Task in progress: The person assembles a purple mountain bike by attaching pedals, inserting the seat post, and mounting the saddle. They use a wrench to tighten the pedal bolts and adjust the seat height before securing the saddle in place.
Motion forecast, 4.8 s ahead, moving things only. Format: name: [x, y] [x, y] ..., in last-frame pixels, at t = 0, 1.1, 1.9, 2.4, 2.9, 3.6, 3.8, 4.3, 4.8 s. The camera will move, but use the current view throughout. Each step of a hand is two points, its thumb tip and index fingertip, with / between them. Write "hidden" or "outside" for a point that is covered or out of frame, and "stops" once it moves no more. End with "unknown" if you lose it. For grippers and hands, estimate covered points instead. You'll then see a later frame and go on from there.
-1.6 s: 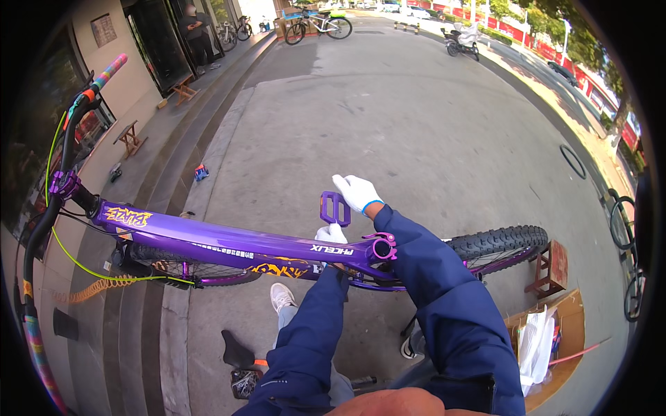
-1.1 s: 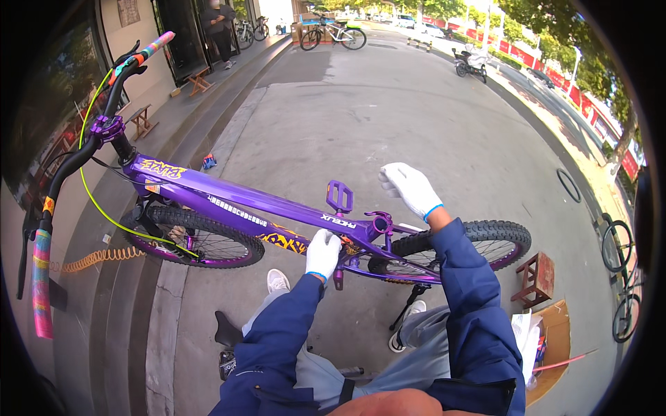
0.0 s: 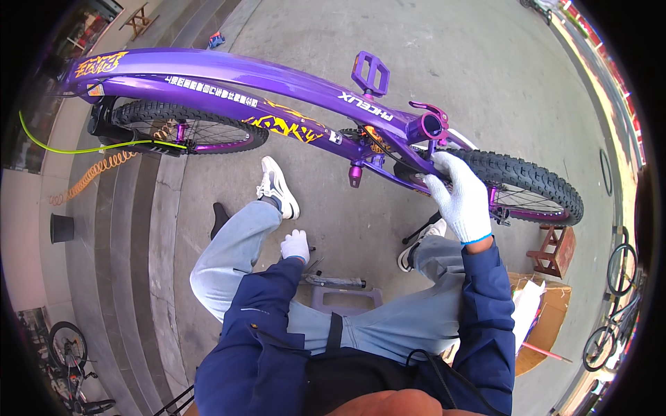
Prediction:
purple platform pedal: hidden [362, 208] [306, 222] [361, 216] [365, 211] [364, 208] [368, 213] stops
left hand: [303, 245]/[302, 241] [369, 195]/[353, 174] [307, 207]/[307, 190] [348, 202]/[353, 188] [355, 198]/[357, 184] [363, 209]/[365, 199] [357, 201]/[365, 194] [348, 194]/[363, 196] [371, 212]/[355, 188]
right hand: [429, 179]/[437, 155] [423, 179]/[433, 157] [367, 182]/[375, 173] [376, 220]/[363, 224] [380, 216]/[371, 217] [372, 225]/[373, 211] [380, 218]/[389, 206] [371, 229]/[365, 231] [362, 235]/[375, 230]

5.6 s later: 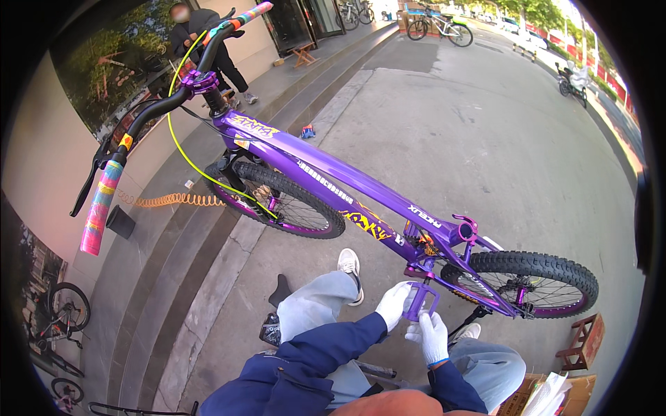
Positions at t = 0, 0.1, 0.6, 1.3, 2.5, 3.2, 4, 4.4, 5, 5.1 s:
left hand: [407, 287]/[416, 285] [408, 287]/[415, 285] [426, 289]/[425, 281] [420, 279]/[424, 282] [420, 277]/[425, 282] [420, 276]/[425, 282] [419, 278]/[424, 282] [419, 276]/[426, 278] [264, 289]/[267, 280] [264, 314]/[266, 309]
right hand: [420, 315]/[421, 313] [417, 315]/[420, 311] [407, 318]/[421, 305] [417, 311]/[415, 310] [415, 310]/[417, 308] [409, 315]/[419, 304] [407, 317]/[419, 306] [399, 334]/[415, 319] [483, 295]/[491, 281] [495, 288]/[503, 273]

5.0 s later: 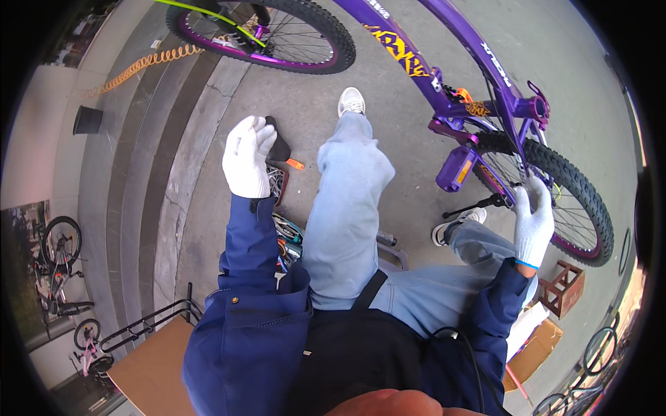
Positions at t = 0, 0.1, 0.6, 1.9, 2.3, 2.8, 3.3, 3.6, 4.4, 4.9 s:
silver wrench: hidden hidden hidden hidden hidden hidden hidden hidden [259, 221] [415, 119]
blue and yellow pliers: hidden hidden [277, 255] [281, 249] [297, 194] [301, 186] stops
left hand: [248, 134]/[251, 122] [249, 168]/[251, 161] [311, 253]/[312, 252] [289, 252]/[283, 254] [304, 210]/[289, 205] [298, 258]/[295, 259] [296, 265]/[288, 261] [287, 258]/[286, 261] [258, 242]/[260, 244] [383, 124]/[385, 118]
right hand: [522, 190]/[532, 179] [536, 188]/[546, 176] [535, 174]/[542, 163] [534, 171]/[544, 163] [533, 171]/[543, 162] [534, 170]/[543, 160] [534, 170]/[544, 160] [531, 171]/[540, 162] [511, 183]/[527, 171] [470, 195]/[482, 179]

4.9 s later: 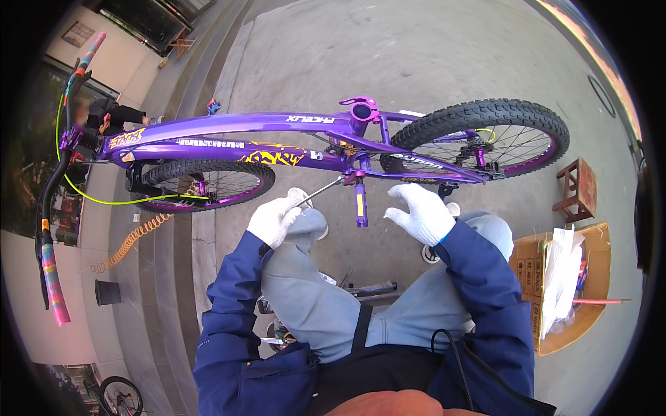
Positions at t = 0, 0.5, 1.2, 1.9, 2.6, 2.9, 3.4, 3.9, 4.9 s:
purple platform pedal: [361, 204] [361, 204] [343, 215] [377, 206] [305, 209] [403, 209] [295, 211] [371, 214] [305, 214]
purple platform pedal: hidden hidden [347, 100] hidden hidden [296, 119] [307, 112] [317, 106] [391, 112]
silver wrench: [317, 192] [328, 192] [337, 191] [345, 189] [278, 196] [383, 199] [272, 199] [360, 205] [289, 205]
left hand: [297, 213]/[299, 206] [309, 206]/[315, 197] [313, 211]/[311, 212] [323, 201]/[326, 193] [269, 200]/[266, 200] [371, 205]/[364, 205] [262, 203]/[260, 204] [353, 209]/[346, 212] [286, 207]/[275, 209]
right hand: [389, 213]/[394, 193] [394, 219]/[398, 199] [413, 195]/[418, 180] [428, 164]/[439, 144] [413, 185]/[423, 156] [417, 183]/[426, 159] [417, 187]/[427, 158] [415, 180]/[424, 155] [413, 184]/[422, 154]

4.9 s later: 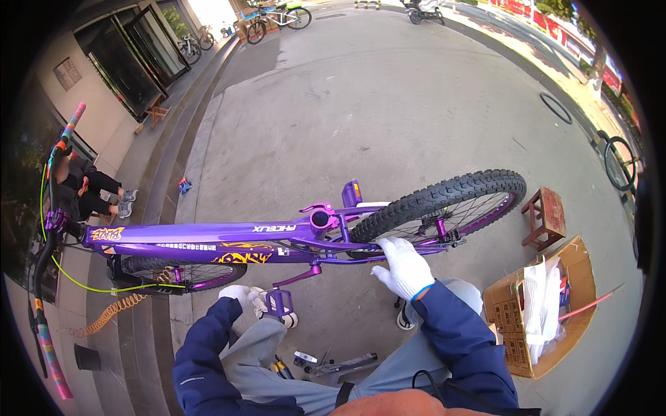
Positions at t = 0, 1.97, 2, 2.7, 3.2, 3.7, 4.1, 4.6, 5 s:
purple platform pedal: [279, 303] [296, 298] [295, 297] [292, 297] [296, 299] [302, 294] [336, 289] stops
purple platform pedal: [352, 193] hidden hidden hidden hidden hidden hidden hidden [285, 220]
silver wrench: [262, 292] [271, 283] [270, 283] [265, 287] [272, 284] [276, 279] [291, 280] [311, 281] [329, 282]
left hand: [259, 294]/[250, 297] [265, 291]/[250, 290] [264, 291]/[250, 290] [267, 293]/[249, 296] [264, 294]/[257, 293] [267, 289]/[255, 288] [311, 275]/[298, 268] [319, 279]/[305, 273] [311, 303]/[306, 298]
right hand: [376, 269]/[382, 241] [372, 253]/[377, 241] [373, 253]/[377, 241] [421, 196]/[440, 188] [414, 192]/[437, 188] [411, 190]/[433, 186] [408, 189]/[430, 185] [413, 218]/[426, 188] [438, 222]/[429, 201]

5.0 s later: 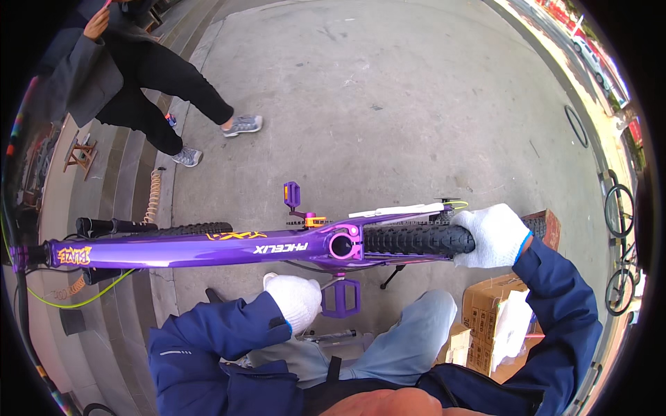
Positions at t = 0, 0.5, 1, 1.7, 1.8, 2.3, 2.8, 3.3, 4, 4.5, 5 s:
purple platform pedal: [340, 297] [355, 293] [355, 293] [355, 293] [355, 293] [355, 293] [356, 291] [349, 295] [345, 295] [349, 297] [354, 294]
silver wrench: [329, 284] hidden hidden [317, 327] [316, 327] [316, 321] [317, 295] [324, 291] [322, 290] [323, 310] [327, 329]
left hand: [308, 306]/[303, 298] [318, 311]/[315, 308] [311, 305]/[300, 307] [309, 341]/[298, 343] [306, 341]/[296, 344] [304, 339]/[294, 340] [308, 309]/[298, 310] [319, 299]/[303, 300] [318, 297]/[307, 294] [312, 323]/[307, 319] [316, 349]/[313, 346]
right hand: [460, 257]/[458, 229] [457, 266]/[455, 241] [452, 266]/[453, 244] [449, 263]/[450, 240] [448, 263]/[450, 240] [449, 250]/[449, 226] [356, 299]/[379, 292] [345, 301]/[368, 289] [345, 301]/[353, 301] [344, 309]/[357, 305] [340, 306]/[357, 305]

